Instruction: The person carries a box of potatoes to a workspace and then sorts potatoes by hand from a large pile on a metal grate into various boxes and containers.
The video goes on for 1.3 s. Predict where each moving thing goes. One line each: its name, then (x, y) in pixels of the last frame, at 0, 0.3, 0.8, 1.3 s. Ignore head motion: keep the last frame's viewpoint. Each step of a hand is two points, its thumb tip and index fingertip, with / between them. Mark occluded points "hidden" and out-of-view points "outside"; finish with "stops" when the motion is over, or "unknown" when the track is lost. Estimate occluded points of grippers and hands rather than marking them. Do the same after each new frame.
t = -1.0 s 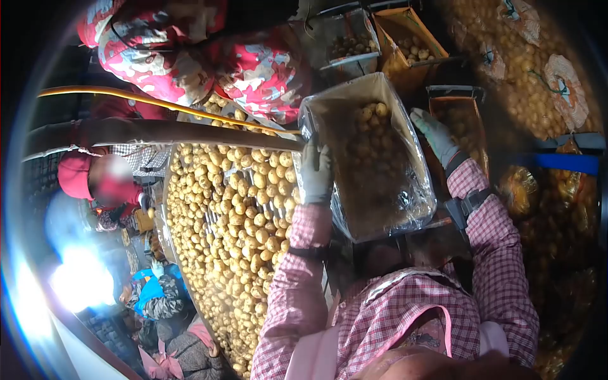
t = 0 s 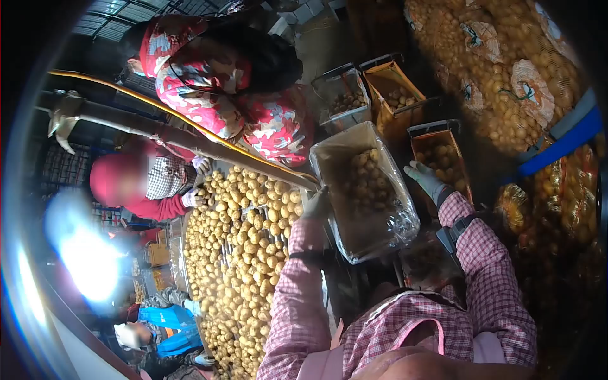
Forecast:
left hand: (326, 193)/(326, 192) (336, 260)/(334, 256) (358, 320)/(355, 311) (351, 347)/(346, 340)
right hand: (406, 168)/(411, 162) (451, 178)/(445, 180) (471, 239)/(465, 244) (448, 271)/(444, 270)

